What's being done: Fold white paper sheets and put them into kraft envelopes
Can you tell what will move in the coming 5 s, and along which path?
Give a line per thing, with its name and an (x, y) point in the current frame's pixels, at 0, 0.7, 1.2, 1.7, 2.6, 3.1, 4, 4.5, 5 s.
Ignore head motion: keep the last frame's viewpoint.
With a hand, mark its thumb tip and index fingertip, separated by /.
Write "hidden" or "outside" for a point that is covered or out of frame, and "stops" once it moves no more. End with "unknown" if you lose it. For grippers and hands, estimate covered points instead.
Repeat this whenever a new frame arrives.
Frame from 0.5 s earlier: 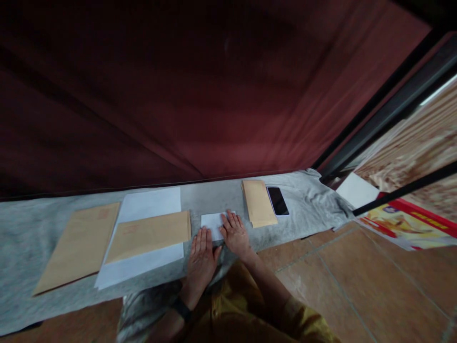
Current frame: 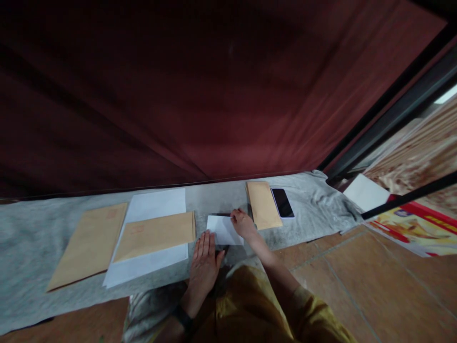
left hand: (220, 251)/(213, 234) (210, 222)/(210, 224) (209, 222)/(208, 225) (207, 222)/(203, 227) (214, 231)/(210, 221) (226, 236)/(224, 221) (221, 232)/(218, 218) (221, 232)/(214, 219) (223, 257)/(219, 237)
right hand: (234, 219)/(229, 218) (239, 226)/(237, 227) (239, 235)/(238, 239) (245, 247)/(237, 231) unknown

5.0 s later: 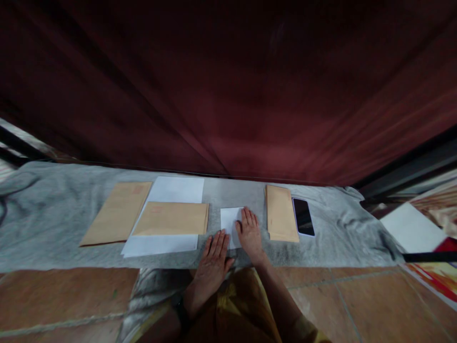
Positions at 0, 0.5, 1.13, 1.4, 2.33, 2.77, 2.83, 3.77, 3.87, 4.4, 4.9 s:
kraft envelope: (173, 218) (173, 218) (173, 218) (173, 218) (173, 218) (171, 219) (170, 219) (171, 216) (174, 216) (184, 216) (187, 220)
left hand: (230, 257)/(230, 237) (231, 257)/(228, 236) (223, 245)/(225, 227) (235, 237)/(237, 222) (210, 243)/(208, 217) (189, 238)/(193, 205) (190, 238)/(193, 206) (191, 235)/(194, 201) (190, 235)/(196, 201) (190, 236)/(199, 202) (193, 239)/(204, 207)
right hand: (239, 223)/(241, 211) (244, 229)/(240, 227) (244, 253)/(233, 241) (246, 246)/(240, 233) (236, 234)/(234, 221) (200, 226)/(198, 221) (202, 226)/(198, 220) (199, 218)/(196, 217) (201, 218)/(198, 218) (207, 218)/(210, 220) (206, 221)/(200, 221)

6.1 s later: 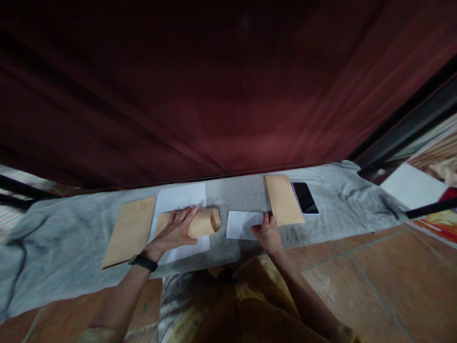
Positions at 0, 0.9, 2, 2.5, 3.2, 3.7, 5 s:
folded white paper sheet: (244, 226) (244, 224) (233, 222) (230, 222) (225, 222) (224, 219) (227, 219)
kraft envelope: (188, 224) (189, 222) (189, 222) (191, 221) (196, 222) (199, 222) (201, 217)
left hand: (194, 241)/(198, 207) (194, 239)/(200, 205) (196, 238)/(202, 205) (198, 239)/(204, 206) (201, 242)/(209, 207) (203, 241)/(210, 207) (205, 233)/(215, 205)
right hand: (255, 227)/(263, 213) (256, 228)/(256, 225) (248, 226)/(246, 230) (246, 219)/(244, 220) (230, 222)/(226, 223) stops

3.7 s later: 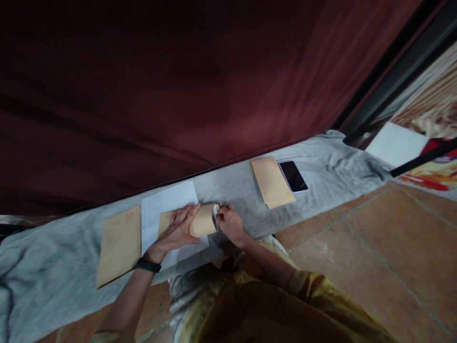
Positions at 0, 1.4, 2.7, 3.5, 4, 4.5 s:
kraft envelope: (189, 223) (189, 217) (222, 201) (222, 205) stops
left hand: (197, 240)/(198, 206) (197, 233)/(202, 202) (222, 237)/(229, 228) (220, 233)/(222, 230) (228, 246)/(234, 233) (229, 248)/(227, 233)
right hand: (220, 215)/(218, 216) (222, 214)/(219, 215) (243, 229)/(239, 223) (238, 226)/(237, 226) (236, 229)/(231, 227) (235, 243)/(230, 227)

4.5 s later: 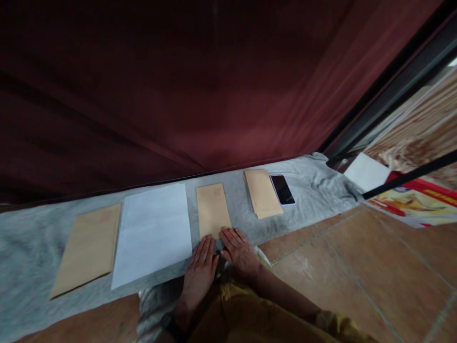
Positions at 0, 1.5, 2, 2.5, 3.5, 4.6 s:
kraft envelope: (214, 212) (217, 201) (216, 205) (221, 206) (216, 207) (217, 207)
left hand: (216, 257)/(215, 240) (220, 228)/(214, 223) (220, 231)/(219, 229) (220, 227)/(212, 228) (216, 228)/(212, 221) (226, 250)/(222, 233)
right hand: (222, 252)/(219, 234) (230, 224)/(230, 235) unknown

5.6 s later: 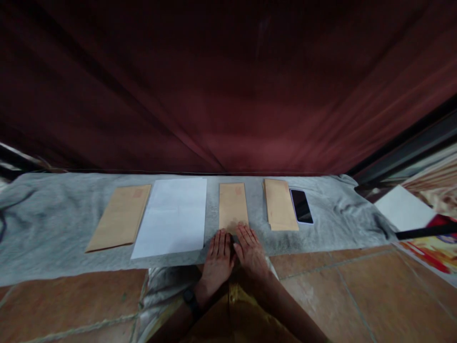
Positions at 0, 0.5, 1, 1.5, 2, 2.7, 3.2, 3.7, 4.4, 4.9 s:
kraft envelope: (233, 207) (233, 207) (233, 207) (234, 207) (233, 206) (243, 198) (243, 205) (242, 206) (271, 195) (282, 198)
left hand: (230, 254)/(229, 235) (231, 252)/(230, 235) (223, 238)/(222, 226) (226, 232)/(220, 228) (230, 229)/(226, 226) (246, 228)/(242, 232) (238, 227)/(231, 227) (234, 228)/(228, 229) (269, 219)/(262, 221) (280, 214)/(272, 215)
right hand: (237, 246)/(235, 230) (241, 249)/(239, 232) (242, 247)/(241, 231) (242, 247)/(241, 230) (243, 241)/(239, 225) (251, 221)/(245, 230) (258, 223)/(255, 231) (252, 227)/(251, 229) (289, 218)/(286, 218) (301, 218)/(297, 218)

